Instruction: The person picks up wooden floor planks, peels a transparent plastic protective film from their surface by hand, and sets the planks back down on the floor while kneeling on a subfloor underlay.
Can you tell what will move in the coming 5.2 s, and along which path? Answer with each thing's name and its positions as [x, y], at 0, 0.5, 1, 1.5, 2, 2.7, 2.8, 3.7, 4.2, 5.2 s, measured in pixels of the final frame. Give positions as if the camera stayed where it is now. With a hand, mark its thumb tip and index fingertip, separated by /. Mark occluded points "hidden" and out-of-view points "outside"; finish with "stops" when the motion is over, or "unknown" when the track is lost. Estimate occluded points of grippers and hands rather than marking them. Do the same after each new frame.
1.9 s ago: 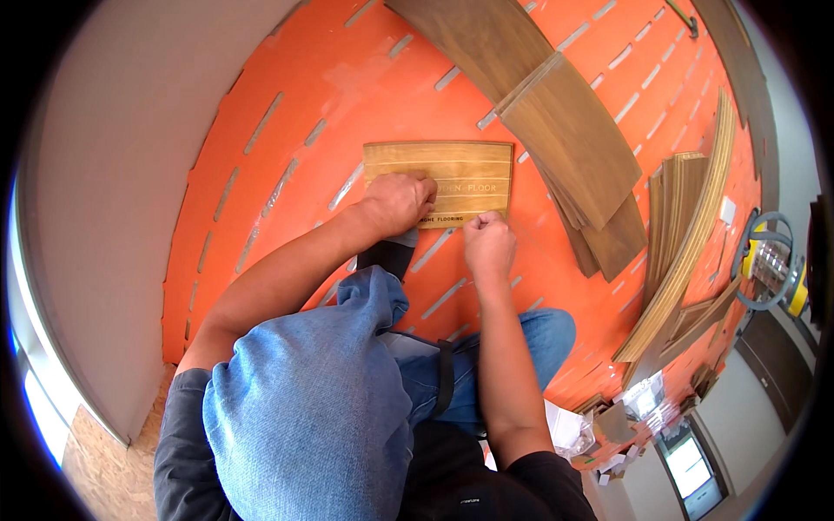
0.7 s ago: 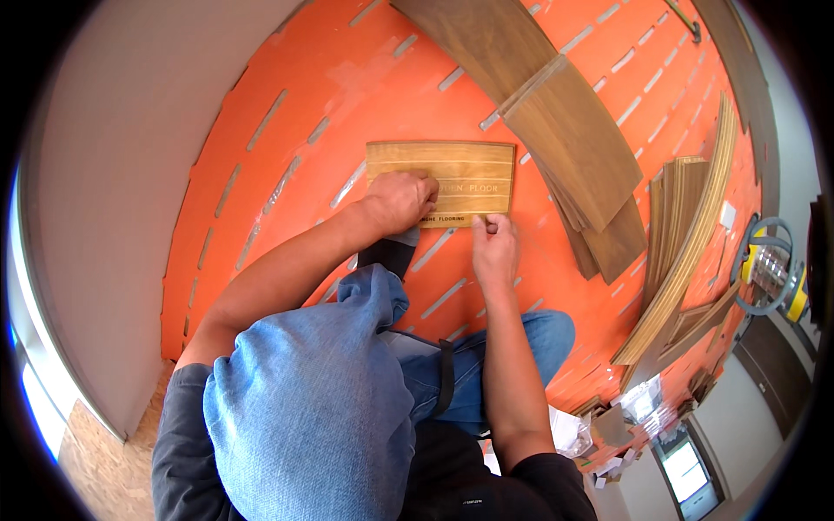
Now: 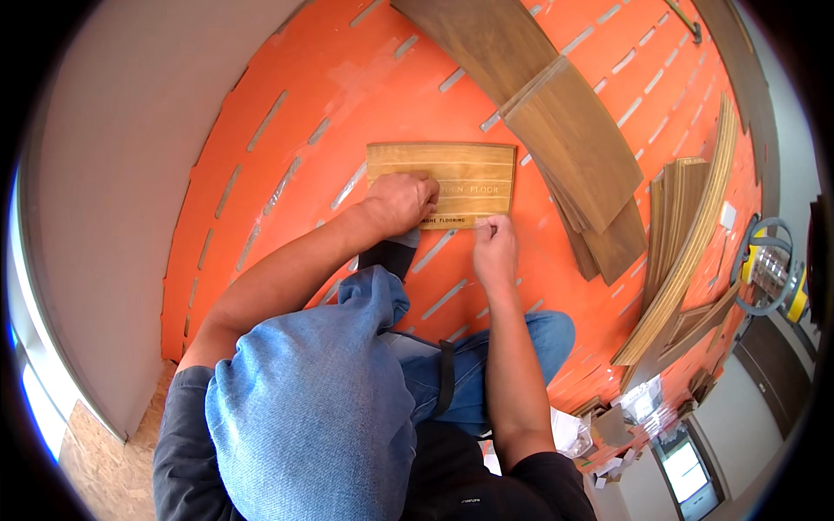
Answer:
right hand: [482, 221]/[485, 226] [476, 221]/[480, 227] [495, 213]/[497, 223] [474, 220]/[480, 226] [476, 218]/[479, 227] [473, 219]/[474, 227] [473, 219]/[475, 226] [470, 214]/[473, 222] [463, 217]/[466, 225] [460, 207]/[467, 217]

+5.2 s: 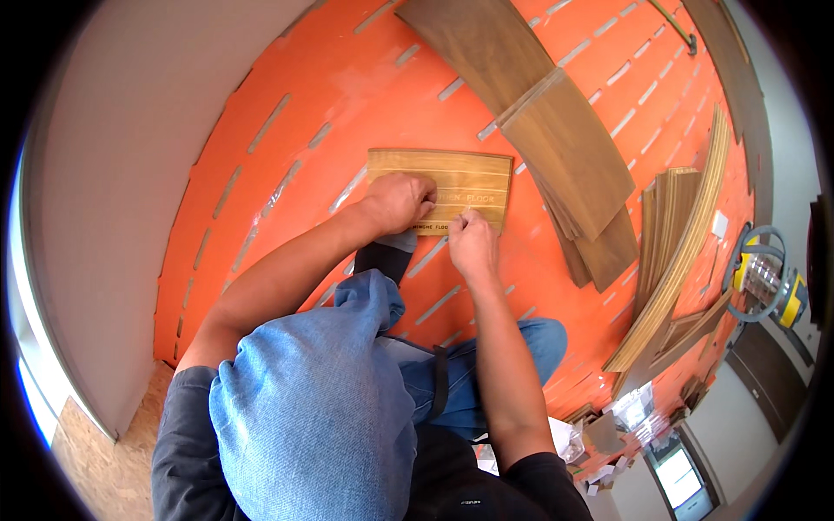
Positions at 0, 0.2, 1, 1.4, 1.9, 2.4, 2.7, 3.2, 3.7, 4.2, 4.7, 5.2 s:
left hand: [430, 207]/[424, 201] [428, 205]/[425, 200] [414, 174]/[414, 159] [411, 177]/[414, 154] stops
right hand: [455, 214]/[462, 225] [455, 217]/[464, 227] [463, 219]/[465, 226] [482, 222]/[487, 219] [483, 229]/[486, 227] [468, 236]/[473, 236] [471, 237]/[475, 237] [456, 238]/[460, 239] [461, 234]/[465, 239] [454, 227]/[448, 234] [441, 215]/[438, 223] [455, 166]/[450, 172]

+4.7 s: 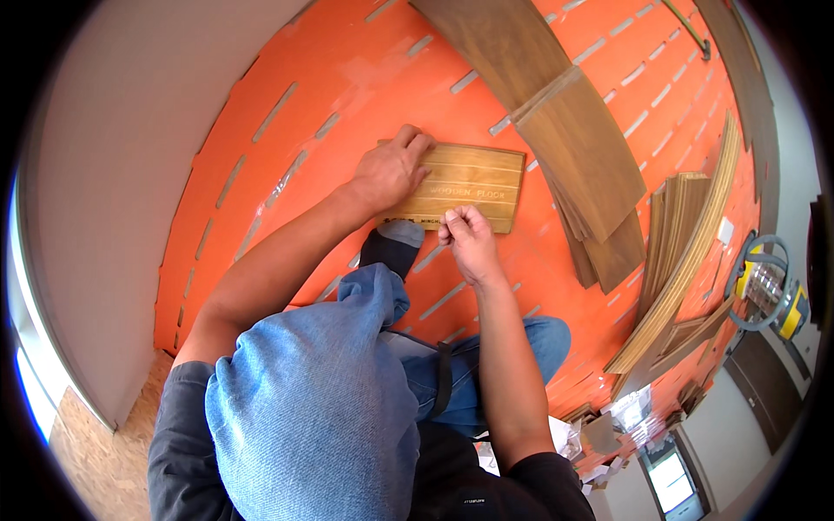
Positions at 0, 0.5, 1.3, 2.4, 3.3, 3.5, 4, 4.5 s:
right hand: [450, 210]/[446, 218] [466, 161]/[461, 167] [438, 221]/[440, 220] [440, 225]/[439, 224] [439, 225]/[439, 222] [438, 224]/[439, 221] [436, 185]/[440, 176] [428, 228]/[425, 227]

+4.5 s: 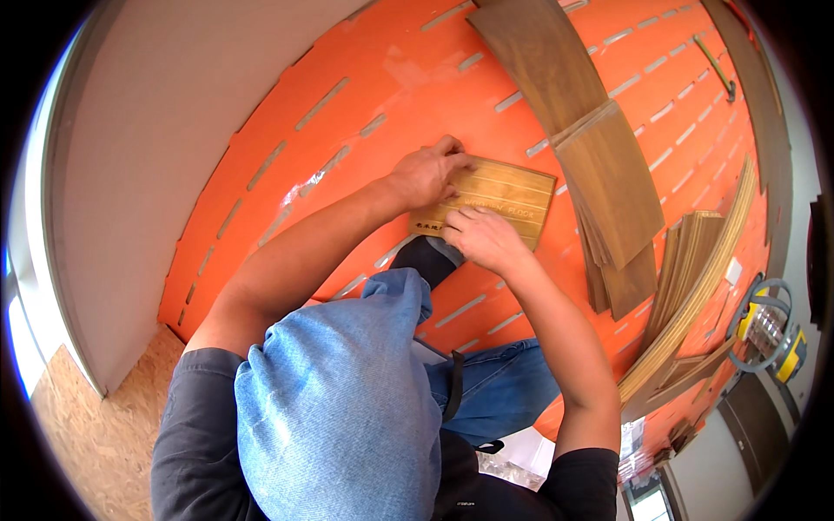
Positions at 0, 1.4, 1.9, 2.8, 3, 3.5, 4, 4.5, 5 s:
left hand: [453, 193]/[468, 168] [456, 182]/[464, 160] [456, 172]/[461, 156] [456, 165]/[461, 148] [456, 167]/[462, 151] [452, 156]/[456, 146] stops
right hand: [456, 238]/[454, 237] [443, 240]/[448, 233] [439, 237]/[441, 234] [437, 241]/[433, 225] [437, 237]/[437, 231] [441, 190]/[447, 188] [431, 239]/[431, 231] [426, 235]/[429, 233] [426, 234]/[426, 222]

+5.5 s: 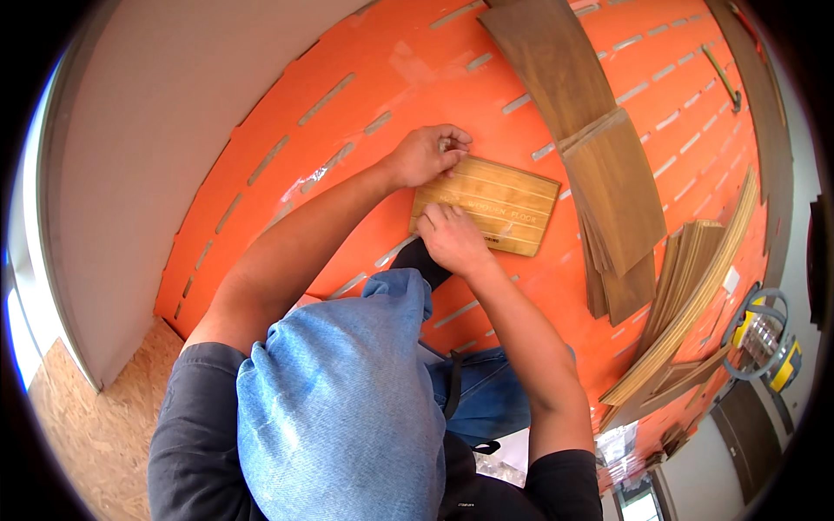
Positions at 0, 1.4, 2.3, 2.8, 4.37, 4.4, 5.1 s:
transparent plastic film strip: hidden hidden [512, 225] [510, 225] [505, 217] [505, 218] [454, 227]
left hand: [461, 154]/[467, 145] [456, 220]/[454, 239] [486, 192]/[471, 197] [488, 195]/[476, 200] [489, 194]/[477, 202] [489, 194]/[477, 203] [486, 193]/[471, 205]
right hand: [424, 232]/[426, 228] [459, 251]/[457, 250] [506, 226]/[509, 233] [504, 228]/[512, 237] [499, 220]/[504, 237] [497, 219]/[501, 234] [435, 244]/[441, 252]

